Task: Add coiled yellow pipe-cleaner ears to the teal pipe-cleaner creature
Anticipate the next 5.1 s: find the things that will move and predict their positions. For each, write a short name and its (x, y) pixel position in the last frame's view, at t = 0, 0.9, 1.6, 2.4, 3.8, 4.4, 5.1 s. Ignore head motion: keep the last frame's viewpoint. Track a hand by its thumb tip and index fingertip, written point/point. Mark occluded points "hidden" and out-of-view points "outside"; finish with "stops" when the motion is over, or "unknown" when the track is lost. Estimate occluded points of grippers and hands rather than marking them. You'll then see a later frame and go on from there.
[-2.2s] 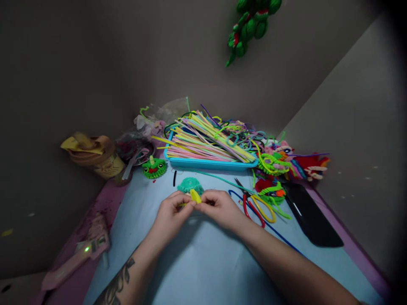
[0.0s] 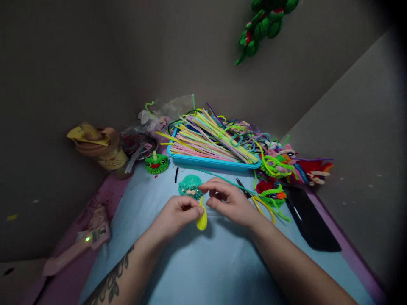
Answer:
coiled yellow pipe cleaner: (202, 219) (197, 210) (195, 206) (193, 201) (196, 198) (197, 199) (201, 196)
left hand: (204, 210)/(201, 220) (198, 201)/(195, 208) (194, 197)/(193, 204) (192, 193)/(193, 198) (196, 198)/(196, 207) (197, 200)/(195, 197) (199, 196)/(199, 205)
right hand: (205, 201)/(198, 192) (203, 203)/(199, 204) (206, 204)/(193, 200) (201, 206)/(191, 194) (200, 198)/(197, 198) (201, 197)/(200, 202) (206, 191)/(209, 196)

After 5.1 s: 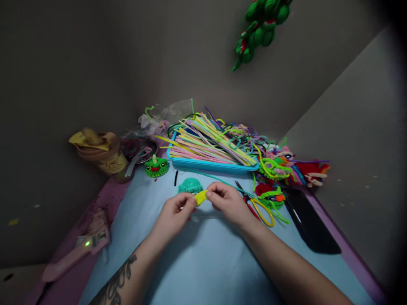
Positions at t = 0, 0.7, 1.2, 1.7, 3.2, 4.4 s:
left hand: (198, 198)/(199, 207) (198, 201)/(196, 214) (198, 204)/(195, 215) (200, 202)/(195, 216) (199, 202)/(196, 215) (195, 202)/(191, 215)
right hand: (206, 193)/(208, 197) (204, 195)/(207, 200) (201, 200)/(203, 207) (205, 196)/(205, 207) (206, 197)/(200, 195) (208, 198)/(208, 203)

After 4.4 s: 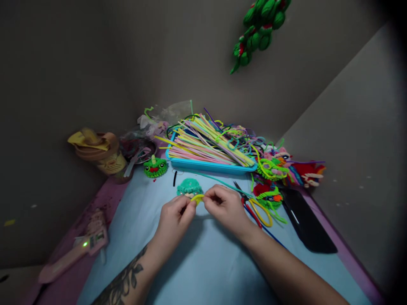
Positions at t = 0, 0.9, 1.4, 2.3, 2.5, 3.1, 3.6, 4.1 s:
left hand: (194, 203)/(190, 216) (198, 205)/(193, 218) (197, 206)/(191, 219) (199, 202)/(199, 214) (195, 197)/(199, 208) (201, 206)/(197, 218) (201, 205)/(196, 219) (197, 204)/(189, 217)

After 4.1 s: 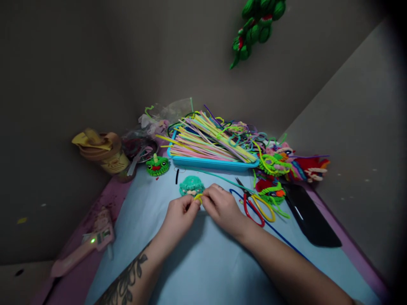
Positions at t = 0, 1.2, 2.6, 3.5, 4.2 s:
coiled yellow pipe cleaner: (198, 197) (200, 199) (201, 205) (181, 187) (185, 190)
left hand: (200, 200)/(192, 213) (200, 200)/(194, 215) (203, 202)/(202, 203) (182, 190)/(181, 200) (188, 191)/(190, 191)
right hand: (204, 197)/(203, 203) (205, 197)/(206, 204) (205, 198)/(203, 203) (186, 179)/(185, 183) (189, 186)/(185, 184)

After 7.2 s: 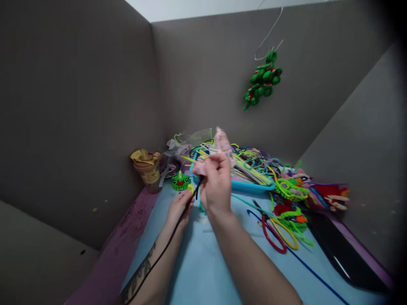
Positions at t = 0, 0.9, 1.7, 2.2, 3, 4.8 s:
pink hot glue gun: (219, 152) (223, 205) (222, 205) (223, 206) (222, 206) (137, 223)
right hand: (217, 160)/(218, 156) (214, 209)/(209, 201) (211, 209)/(205, 194) (210, 209)/(204, 195) (211, 209)/(204, 196) (184, 219)/(183, 226)

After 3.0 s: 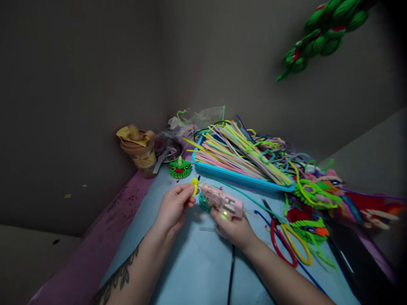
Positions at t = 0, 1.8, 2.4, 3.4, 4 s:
coiled yellow pipe cleaner: (195, 186) hidden (215, 203) (217, 206) (218, 205)
pink hot glue gun: (223, 202) (123, 212) stops
right hand: (211, 210)/(204, 193) (170, 241)/(168, 244) (225, 197)/(224, 200) (225, 203)/(223, 208) (225, 202)/(224, 208)

